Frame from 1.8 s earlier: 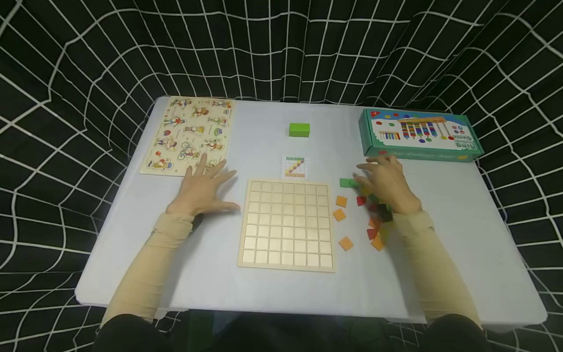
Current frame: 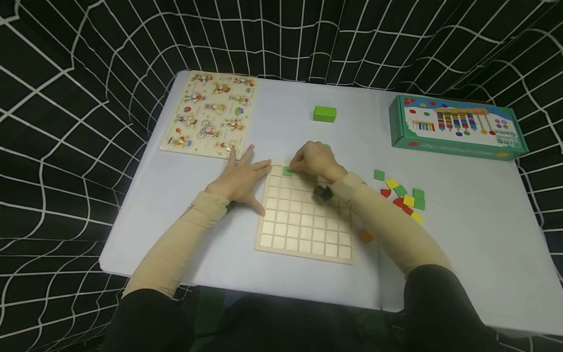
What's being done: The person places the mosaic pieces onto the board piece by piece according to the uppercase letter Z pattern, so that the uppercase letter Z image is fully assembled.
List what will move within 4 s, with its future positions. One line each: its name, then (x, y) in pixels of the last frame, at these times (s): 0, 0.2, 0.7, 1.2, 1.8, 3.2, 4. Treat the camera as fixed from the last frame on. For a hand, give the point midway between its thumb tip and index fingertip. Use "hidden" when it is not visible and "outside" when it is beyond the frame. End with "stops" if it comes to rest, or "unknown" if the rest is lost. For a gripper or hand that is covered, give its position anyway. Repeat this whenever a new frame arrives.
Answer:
green square tile: (379, 175) (379, 175) (378, 175) (377, 174) (330, 165) (300, 173) (300, 173)
right hand: (298, 167) (323, 162) (380, 169) (386, 173) (338, 161) (368, 165) (410, 192)

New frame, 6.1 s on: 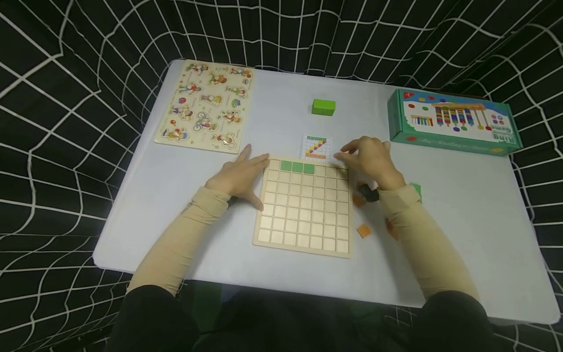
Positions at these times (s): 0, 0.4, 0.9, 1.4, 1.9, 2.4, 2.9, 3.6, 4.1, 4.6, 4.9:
green square tile: (416, 188) (416, 188) (416, 187) (406, 183) (345, 168) (321, 171) stops
green square tile: (419, 198) (419, 198) (419, 198) (419, 198) (419, 198) (419, 198) (419, 198) (419, 198) (419, 196) (355, 171) (338, 169)
right hand: (345, 155) (414, 164) (427, 186) (418, 181) (356, 168) (330, 169) (354, 164) (424, 196) (429, 197) (367, 169) (347, 169)

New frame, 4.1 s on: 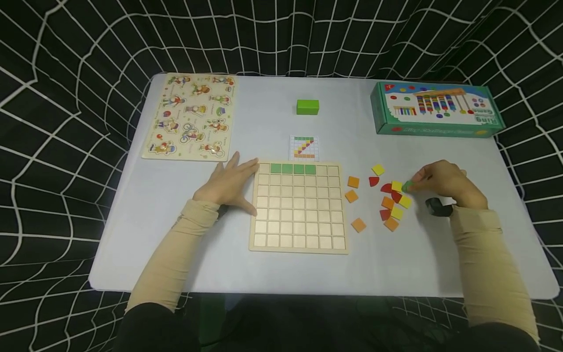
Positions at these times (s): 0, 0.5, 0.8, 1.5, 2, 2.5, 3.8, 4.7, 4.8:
green square tile: (407, 186) (342, 167) (325, 167) stops
red quarter-circle tile: (374, 181) (374, 181) (374, 181) (374, 181) (374, 181) (374, 181) (332, 177) (322, 180) (321, 180)
right hand: (418, 186) (354, 164) (335, 166) (338, 162) (385, 171) (406, 188) (340, 177) (327, 180) (327, 181)

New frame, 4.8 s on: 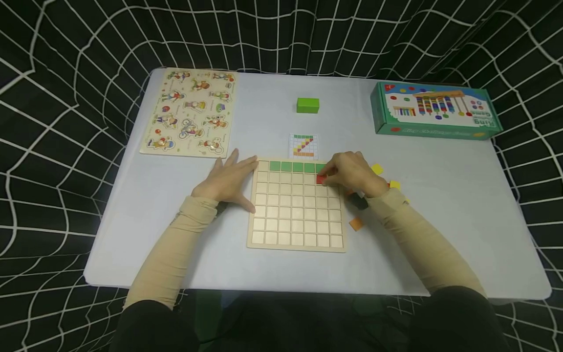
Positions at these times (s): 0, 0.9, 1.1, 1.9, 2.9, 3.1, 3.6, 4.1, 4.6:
yellow square tile: (377, 169) (377, 169) (376, 170) (331, 168) (309, 177) stops
right hand: (326, 180) (383, 164) (384, 168) (344, 167) (325, 175) (338, 171) (380, 184) (390, 211) (384, 210)

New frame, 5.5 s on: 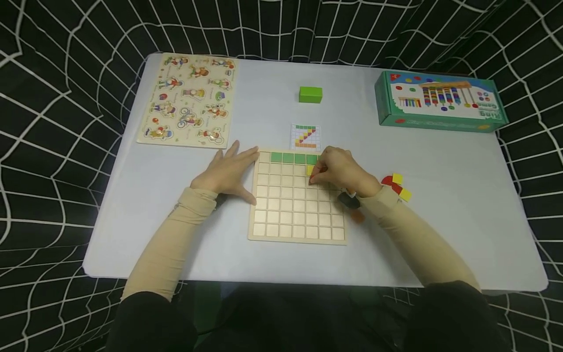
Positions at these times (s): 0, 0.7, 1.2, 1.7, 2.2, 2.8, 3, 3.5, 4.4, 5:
yellow square tile: (398, 178) (398, 178) (398, 178) (398, 179) (398, 179) (319, 176) (306, 179) (301, 181) stops
right hand: (318, 183) (327, 179) (362, 176) (399, 173) (410, 177) (332, 176) (316, 179) (307, 181) (314, 180) (380, 173)

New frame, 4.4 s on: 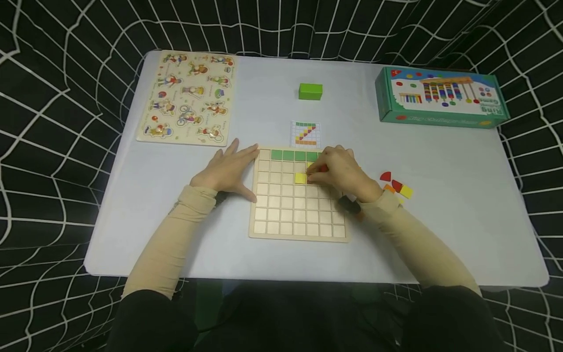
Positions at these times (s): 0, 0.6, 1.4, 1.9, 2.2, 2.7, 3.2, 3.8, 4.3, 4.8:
red quarter-circle tile: (385, 176) (385, 176) (385, 176) (383, 171) (381, 171) (380, 172) (381, 171) (371, 169) (337, 170) (300, 189)
right hand: (314, 178) (381, 170) (393, 178) (395, 171) (393, 178) (390, 173) (390, 173) (379, 173) (347, 171) (306, 192)

